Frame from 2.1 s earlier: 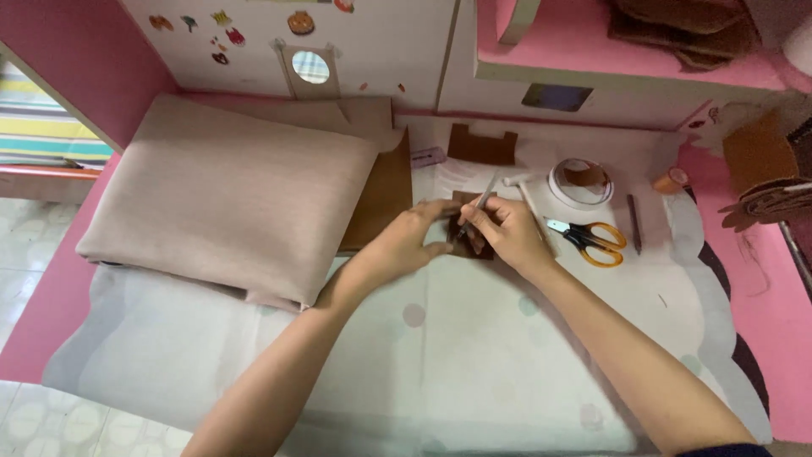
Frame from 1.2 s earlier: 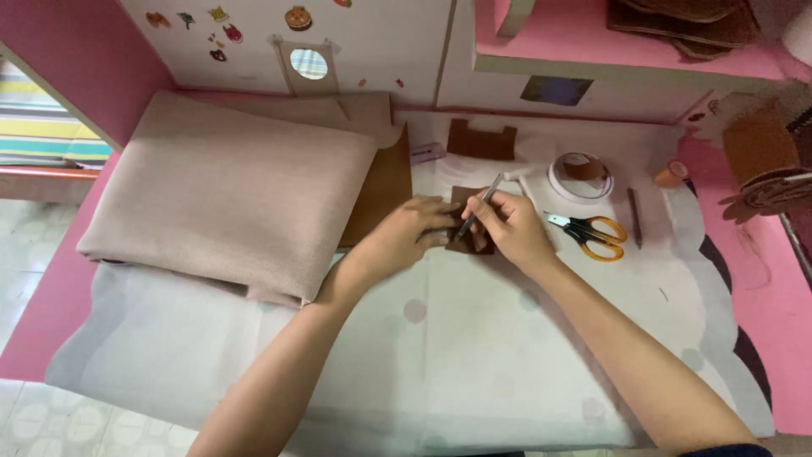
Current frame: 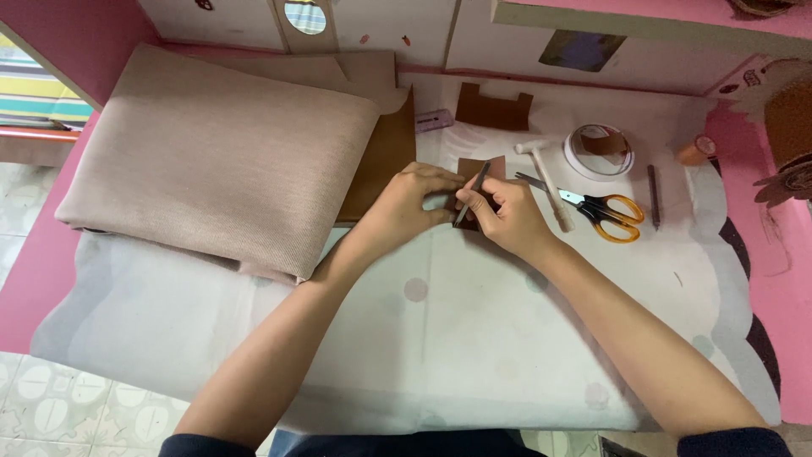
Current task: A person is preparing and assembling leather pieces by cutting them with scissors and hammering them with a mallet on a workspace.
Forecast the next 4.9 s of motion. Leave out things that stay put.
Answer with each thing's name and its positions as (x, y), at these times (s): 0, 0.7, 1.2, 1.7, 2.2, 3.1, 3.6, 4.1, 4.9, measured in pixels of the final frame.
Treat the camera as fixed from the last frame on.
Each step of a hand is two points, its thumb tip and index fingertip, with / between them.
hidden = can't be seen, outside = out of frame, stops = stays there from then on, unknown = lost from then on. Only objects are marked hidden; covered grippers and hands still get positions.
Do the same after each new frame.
thin metal leather punch: (472, 194) (472, 194) (467, 201) (462, 200) (463, 202) (468, 211) stops
small white mallet: (547, 182) (547, 182) (547, 182) (547, 182) (554, 161) (507, 230) (628, 185) (628, 203) (495, 226)
left hand: (452, 217)/(460, 186) (452, 218)/(459, 188) (446, 187)/(473, 159) (480, 198)/(479, 193) (475, 215)/(473, 208) (476, 225)/(476, 216) (477, 223)/(471, 220) (477, 226)/(474, 221) (470, 222)/(462, 217)
right hand: (458, 192)/(462, 204) (460, 193)/(461, 205) (452, 204)/(468, 220) (552, 169)/(557, 162) (584, 188)/(591, 190) (530, 276)/(533, 283) (592, 248)/(586, 262) (558, 254)/(563, 259) (523, 276)/(530, 276)

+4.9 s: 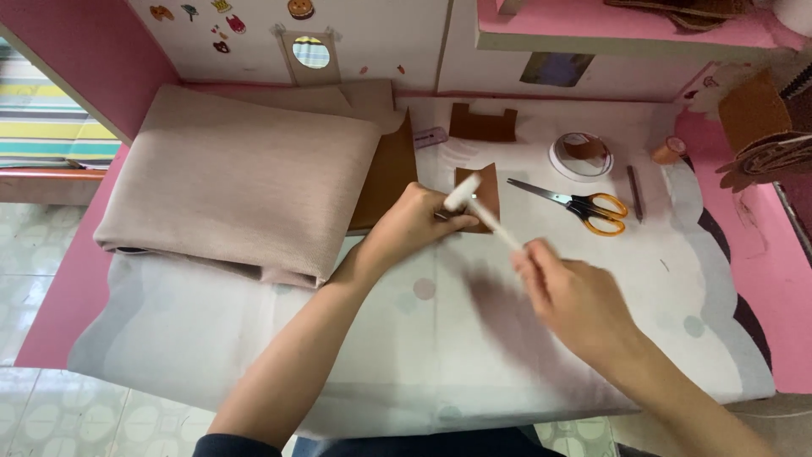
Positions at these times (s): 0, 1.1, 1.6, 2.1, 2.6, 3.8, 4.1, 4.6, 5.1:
thin metal leather punch: (466, 211) (465, 211) (465, 211) (465, 211) (466, 210) (463, 204) (469, 209) (482, 196) (483, 195)
small white mallet: (492, 222) (612, 190) (499, 220) (632, 212) (529, 195) (550, 210) stops
left hand: (470, 223)/(462, 219) (474, 226)/(469, 223) (472, 225)/(465, 217) (473, 226)/(468, 221) (473, 225)/(469, 221) (470, 224)/(457, 222) (452, 214)/(461, 215) (439, 194)/(458, 187) (440, 193)/(461, 182)
right hand: (521, 268)/(528, 269) (599, 238)/(571, 269) (524, 268)/(527, 276) (567, 261)/(554, 276) (545, 259)/(540, 262) (470, 202)/(471, 178) (471, 187)/(464, 198) (475, 184)/(469, 208) (488, 176)/(474, 202)

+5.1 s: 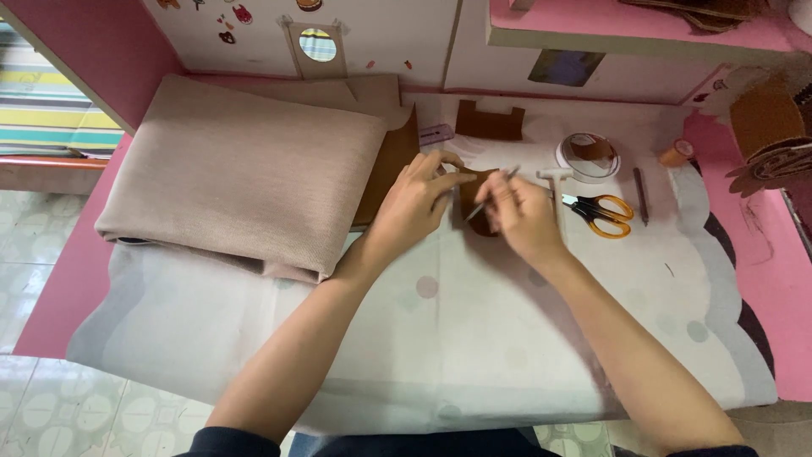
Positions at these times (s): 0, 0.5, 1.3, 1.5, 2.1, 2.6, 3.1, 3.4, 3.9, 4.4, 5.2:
thin metal leather punch: (491, 194) (468, 209) (462, 204) (451, 216) (456, 209) (469, 200) (467, 201) (465, 204) (463, 209) (466, 199) (484, 197)
left hand: (447, 191)/(469, 180) (448, 215)/(463, 209) (435, 223)/(467, 207) (426, 224)/(466, 205) (433, 224)/(467, 208) (439, 221)/(459, 215) (442, 223)/(465, 211) (438, 222)/(464, 210) (434, 223)/(463, 212) (440, 222)/(462, 212) (462, 226)/(469, 210)
right hand: (496, 175)/(481, 201) (463, 199)/(478, 221) (452, 212)/(467, 233) (447, 217)/(463, 242) (450, 212)/(465, 237) (461, 201)/(474, 225) (456, 209)/(472, 233) (454, 211)/(468, 237) (453, 211)/(469, 236) (455, 209)/(471, 234) (480, 187)/(472, 210)

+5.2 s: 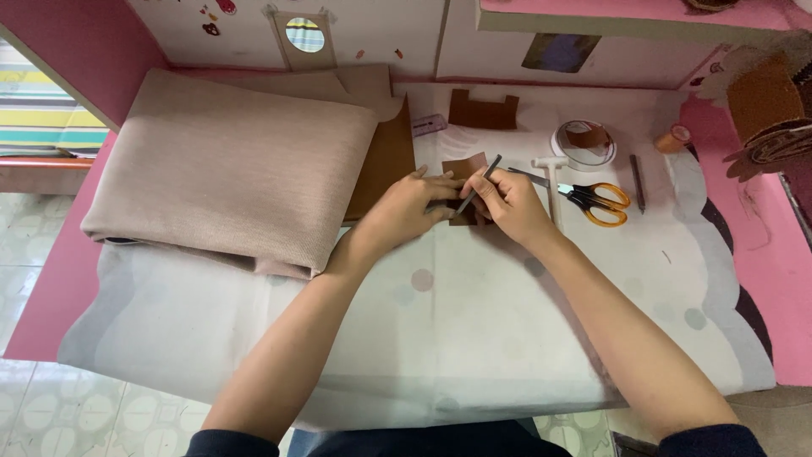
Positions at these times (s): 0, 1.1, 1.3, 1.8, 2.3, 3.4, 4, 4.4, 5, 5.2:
thin metal leather punch: (478, 185) (471, 191) (468, 196) (470, 192) (465, 201) stops
small white mallet: (553, 196) (553, 196) (553, 196) (553, 196) (553, 196) (576, 154) (498, 204) (497, 202) (499, 209) (494, 218)
left hand: (456, 216)/(464, 200) (456, 218)/(465, 198) (452, 217)/(464, 199) (482, 191)/(485, 167) (474, 200)/(476, 186) (472, 207)/(474, 194) (471, 208)/(475, 200) (472, 208)/(474, 199) (470, 207)/(471, 202) (471, 212)/(470, 214)
right hand: (474, 176)/(466, 200) (465, 189)/(474, 209) (463, 190)/(482, 213) (459, 195)/(474, 217) (578, 166)/(586, 174) (591, 181)/(576, 186) (521, 230)/(521, 221) (517, 236)/(521, 223) (518, 248)/(528, 249) (512, 259)/(524, 260)

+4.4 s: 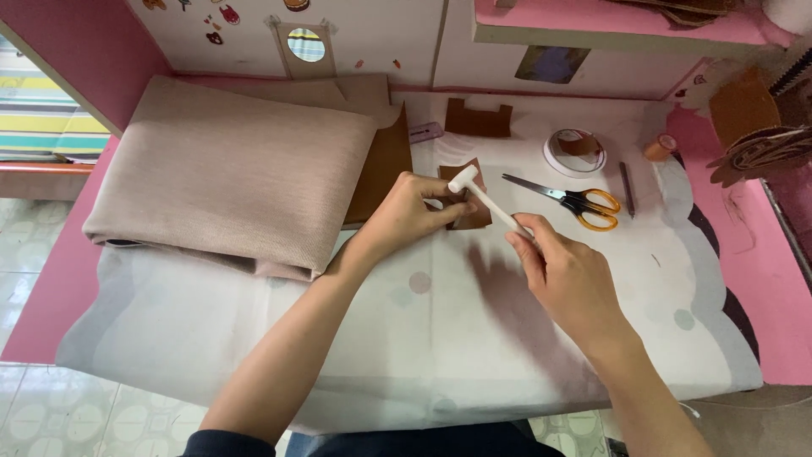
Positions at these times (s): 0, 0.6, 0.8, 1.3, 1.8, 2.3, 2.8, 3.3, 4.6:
small white mallet: (494, 207) (496, 214) (491, 222) (501, 219) (506, 218) (649, 187) (502, 224) (577, 190) (582, 193)
left hand: (469, 213)/(472, 204) (468, 211)/(469, 206) (468, 216)/(468, 218) (470, 213)/(477, 203) (469, 213)/(475, 205) (477, 211)/(462, 220) (472, 214)/(478, 207) stops
right hand: (513, 239)/(517, 227) (515, 251)/(524, 252) (509, 262)/(520, 263) (521, 257)/(530, 264) (523, 260)/(536, 260) (612, 225)/(594, 230) (519, 274)/(535, 282) (554, 241)/(549, 250) (538, 253)/(550, 270)

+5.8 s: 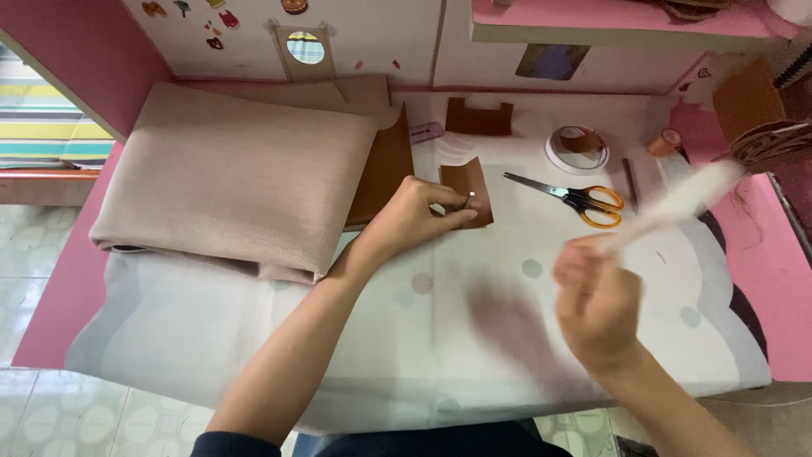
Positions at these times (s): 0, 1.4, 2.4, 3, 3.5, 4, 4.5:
thin metal leather punch: (466, 204) (468, 202) (471, 205) (478, 195) stops
small white mallet: (650, 218) (538, 193) stops
left hand: (474, 216)/(476, 211) (466, 217)/(463, 216) (440, 202)/(456, 181) (453, 219)/(459, 204) (447, 212)/(460, 193) stops
right hand: (563, 252)/(564, 271) (461, 200)/(464, 182) (470, 184)/(473, 211) (466, 183)/(474, 218) (480, 179)/(473, 203) (472, 186)/(469, 208) (469, 188)/(469, 210)

